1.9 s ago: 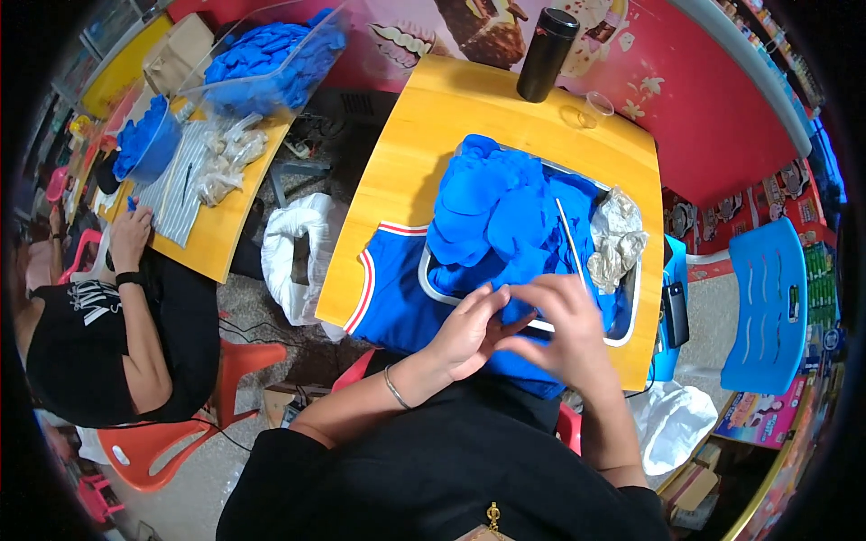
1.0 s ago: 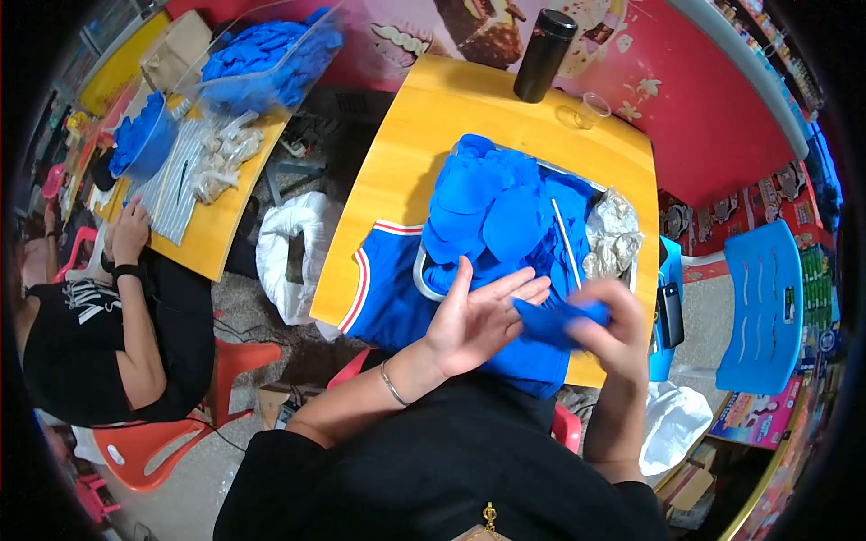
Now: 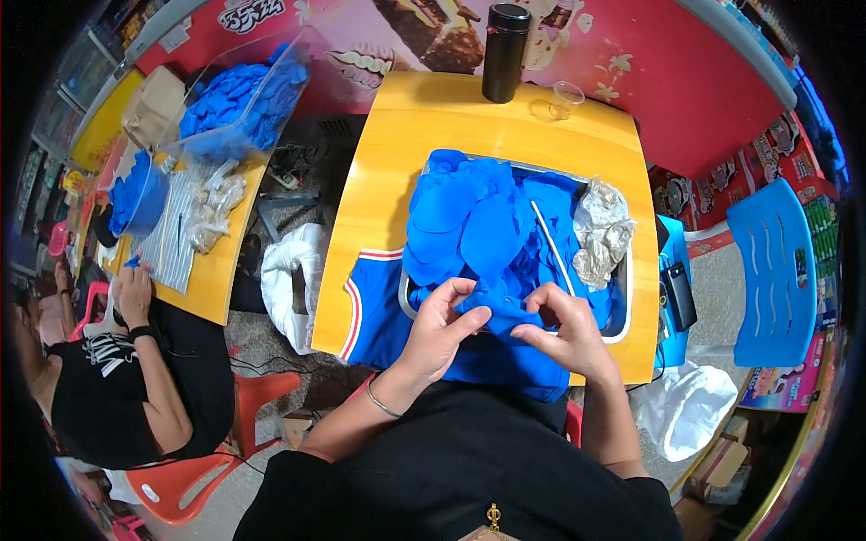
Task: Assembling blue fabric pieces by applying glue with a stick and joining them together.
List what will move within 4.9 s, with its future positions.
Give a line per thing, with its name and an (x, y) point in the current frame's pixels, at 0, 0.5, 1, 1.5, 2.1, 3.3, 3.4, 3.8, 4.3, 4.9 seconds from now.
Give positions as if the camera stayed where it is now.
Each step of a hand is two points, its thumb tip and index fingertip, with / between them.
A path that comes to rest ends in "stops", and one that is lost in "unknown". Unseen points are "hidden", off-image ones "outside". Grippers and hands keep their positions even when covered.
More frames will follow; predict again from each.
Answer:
blue fabric piece: (497, 310) (475, 321) (486, 368) (481, 370) (479, 373) (442, 311) stops
wooden glue stick: (553, 249) (553, 249) (555, 254) (576, 232) (598, 268) (514, 329) (515, 329) (509, 331) stops
left hand: (487, 308)/(483, 284) (472, 293)/(487, 285) (511, 354)/(527, 353) (506, 359)/(518, 364) (503, 356)/(516, 359) (419, 278)/(451, 257) (418, 278)/(452, 258) (429, 277)/(462, 256) (430, 276)/(458, 256) (430, 277)/(453, 258)
right hand: (516, 331)/(537, 311) (545, 303)/(550, 299) (569, 290)/(577, 277) (591, 275)/(590, 268) (599, 297)/(587, 285) (542, 341)/(537, 323) (542, 340)/(537, 322) (523, 342)/(518, 325) (519, 343)/(513, 335) (518, 344)/(512, 331)

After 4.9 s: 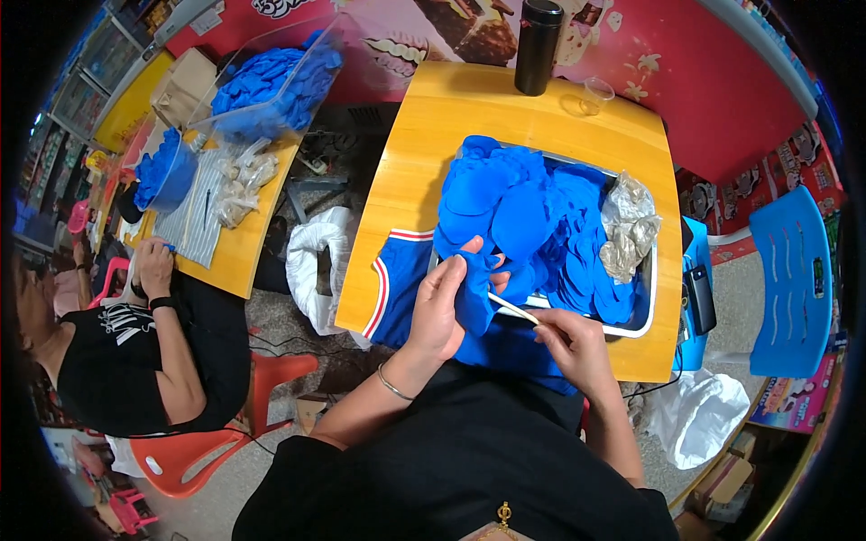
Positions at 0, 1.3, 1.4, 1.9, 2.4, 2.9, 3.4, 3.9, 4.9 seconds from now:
wooden glue stick: (532, 318) (537, 317) (534, 321) (529, 323) (522, 327) (521, 328) (517, 330) (509, 308) (501, 316)
left hand: (461, 254)/(483, 237) (479, 271)/(497, 246) (477, 270)/(493, 243) (473, 264)/(497, 246) (468, 267)/(493, 245) (468, 268)/(495, 252) (461, 274)/(482, 251) (463, 275)/(462, 250) (476, 283)/(497, 273)
right hand: (543, 329)/(537, 315) (545, 325)/(541, 313) (545, 324)/(541, 313) (540, 331)/(533, 324) (523, 346)/(519, 338) (528, 334)/(525, 327) (526, 335)/(522, 324) (534, 334)/(520, 305) (519, 334)/(505, 312)

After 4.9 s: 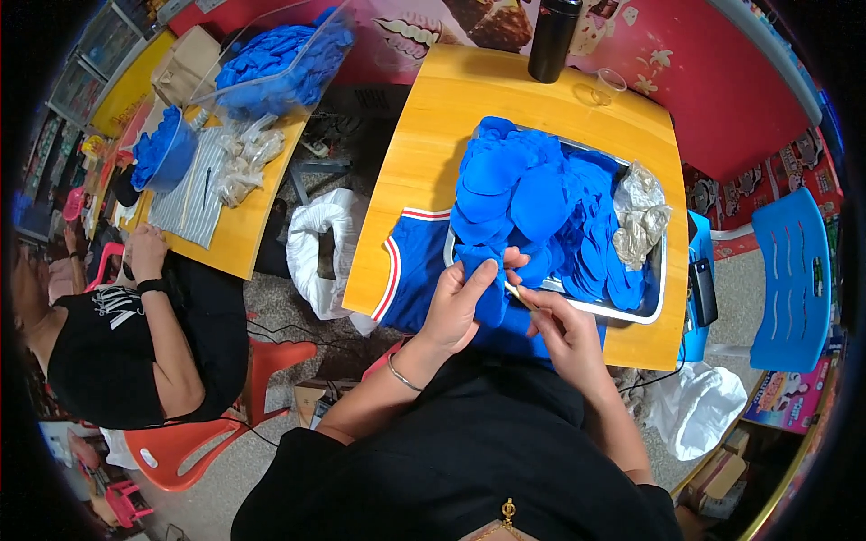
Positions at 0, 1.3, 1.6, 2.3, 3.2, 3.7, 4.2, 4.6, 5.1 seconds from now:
blue fabric piece: (489, 284) (472, 275) (498, 277) (498, 265) (500, 267) (502, 265) (503, 264) (504, 265) (494, 272)
left hand: (497, 262)/(517, 253) (454, 239)/(476, 225) (473, 240)/(493, 223) (495, 247)/(500, 240) (490, 247)/(497, 233) (500, 251)/(496, 238) (507, 238)/(496, 226) (502, 237)/(497, 236) (494, 235)/(498, 230)
right hand: (537, 317)/(524, 293) (526, 313)/(519, 289) (537, 316)/(530, 290) (526, 311)/(519, 284) (527, 312)/(523, 284) (526, 306)/(520, 279) (523, 301)/(520, 275) (522, 304)/(518, 278) (545, 316)/(536, 292)

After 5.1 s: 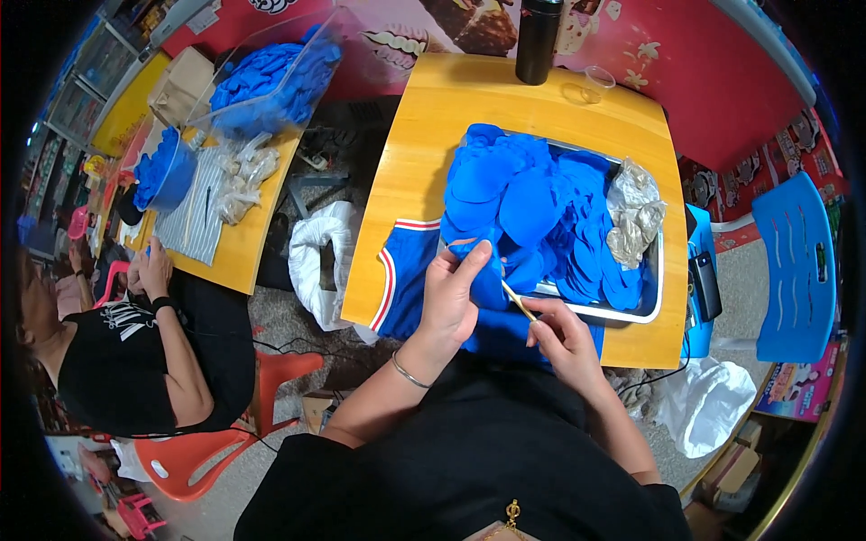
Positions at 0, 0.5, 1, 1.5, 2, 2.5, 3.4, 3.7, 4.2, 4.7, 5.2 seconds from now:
blue fabric piece: (486, 277) (504, 293) (512, 305) (508, 310) (510, 307) (516, 289) (708, 338) (561, 292) (564, 286) (568, 281) (538, 282)
wooden glue stick: (526, 311) (557, 303) (583, 296) (569, 295) (579, 305) (593, 267) (565, 263) (554, 262) (589, 238) (601, 231) (568, 241)
left hand: (484, 241)/(487, 236) (498, 262)/(508, 246) (502, 265)/(526, 255) (509, 270)/(534, 269) (505, 266)/(534, 265) (488, 253)/(518, 242) (485, 255)/(564, 254) (482, 249)/(565, 252) (541, 277)/(559, 271) (543, 298)/(548, 276) (523, 255)/(541, 224)
right hand: (539, 319)/(529, 296) (566, 310)/(548, 288) (584, 299)/(552, 280) (573, 298)/(546, 283) (576, 307)/(548, 286) (568, 315)/(576, 284) (655, 276)/(647, 280) (599, 294)/(610, 285) (577, 274)/(586, 261) (588, 259)/(590, 259) (578, 274)/(564, 259)

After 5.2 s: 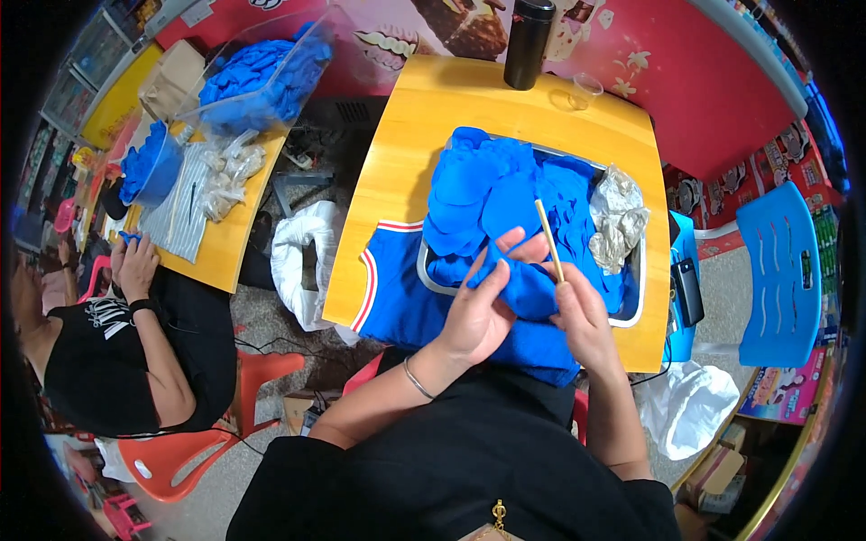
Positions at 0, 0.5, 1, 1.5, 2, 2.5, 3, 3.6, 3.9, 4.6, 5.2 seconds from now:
blue fabric piece: (521, 287) (490, 290) (504, 302) (497, 303) (493, 292) (489, 294) (492, 292) (489, 296) (490, 295) (495, 293) (702, 351)
wooden glue stick: (552, 246) (562, 307) (539, 311) (560, 316) (556, 323) (556, 311) (549, 317) (552, 306) (552, 311) (598, 250) (598, 250)
left hand: (506, 259)/(526, 229) (458, 241)/(500, 229) (489, 268)/(503, 240) (493, 273)/(514, 253) (485, 264)/(504, 246) (475, 261)/(495, 239) (477, 261)/(493, 239) (480, 265)/(497, 245) (483, 265)/(498, 249) (479, 259)/(502, 248) (466, 252)/(528, 241)
right hand: (562, 279)/(547, 264) (579, 316)/(570, 296) (547, 320)/(550, 304) (557, 318)/(550, 310) (541, 311)/(532, 299) (540, 305)/(532, 296) (539, 305)/(530, 291) (540, 301)/(534, 292) (537, 302)/(529, 293) (547, 282)/(550, 253) (653, 304)/(636, 309)

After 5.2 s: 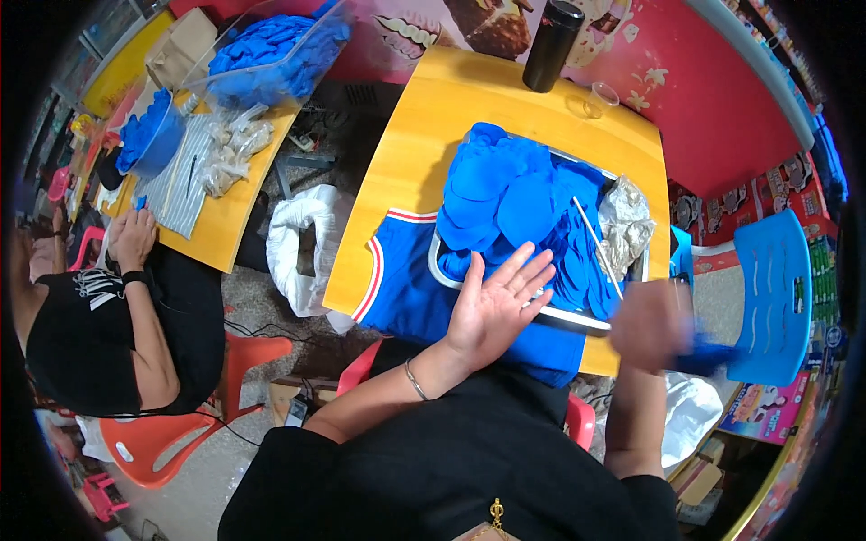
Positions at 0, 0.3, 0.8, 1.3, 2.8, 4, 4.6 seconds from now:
blue fabric piece: (704, 357) (539, 309) (533, 304) (538, 315) (539, 379) (531, 336) (520, 349)
left hand: (476, 247)/(536, 241) (481, 246)/(540, 245) (526, 295)/(537, 283) (526, 319)/(535, 297) (522, 387)/(530, 378) (516, 349)/(514, 340) (528, 339)/(528, 333)
right hand: (660, 310)/(643, 314) (586, 320)/(585, 305) (552, 295)/(545, 274) (571, 318)/(573, 306) (553, 391)/(569, 380) (548, 350)/(560, 340) (535, 349)/(543, 342)

